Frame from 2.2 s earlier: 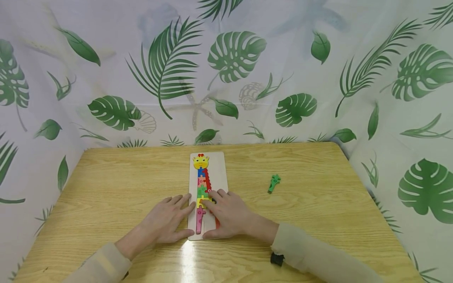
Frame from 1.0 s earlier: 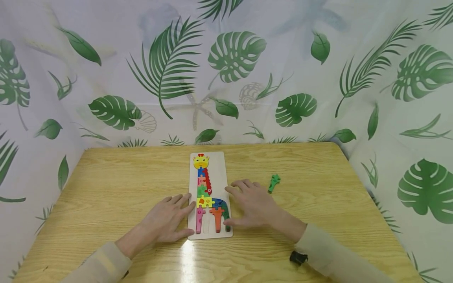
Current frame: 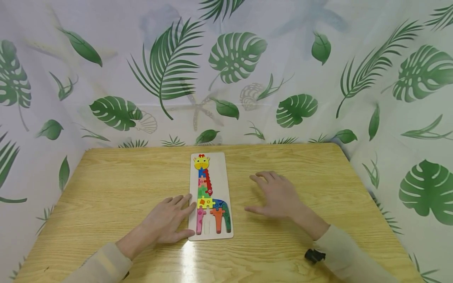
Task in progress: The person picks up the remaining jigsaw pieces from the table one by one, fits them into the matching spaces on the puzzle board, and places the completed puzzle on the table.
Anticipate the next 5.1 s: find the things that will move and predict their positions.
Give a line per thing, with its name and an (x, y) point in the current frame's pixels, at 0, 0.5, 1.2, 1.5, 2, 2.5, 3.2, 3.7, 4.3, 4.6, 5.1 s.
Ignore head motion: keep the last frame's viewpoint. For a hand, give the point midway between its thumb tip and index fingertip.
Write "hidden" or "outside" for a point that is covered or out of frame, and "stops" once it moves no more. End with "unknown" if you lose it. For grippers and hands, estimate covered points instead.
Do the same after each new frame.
green giraffe leg puzzle piece: (274, 184) (274, 184) (274, 184) (273, 184) (273, 185) (274, 185) (273, 184) (270, 184) (263, 186) (258, 187) (251, 190)
right hand: (253, 187) (263, 183) (271, 180) (273, 180) (274, 181) (274, 181) (273, 181) (270, 181) (263, 183) (259, 184) (252, 187)

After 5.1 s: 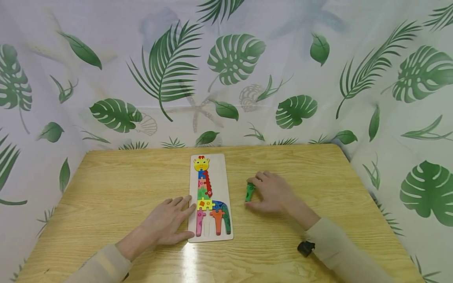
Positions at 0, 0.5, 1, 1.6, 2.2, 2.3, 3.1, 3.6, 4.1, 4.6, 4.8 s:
green giraffe leg puzzle piece: (250, 191) (245, 192) (240, 196) (232, 200) (225, 205) (223, 206) (217, 212) (214, 215) (211, 218) (209, 220) (208, 222)
right hand: (252, 188) (247, 190) (243, 193) (235, 197) (228, 201) (228, 201) (222, 206) (219, 210) (217, 212) (214, 214) (213, 216)

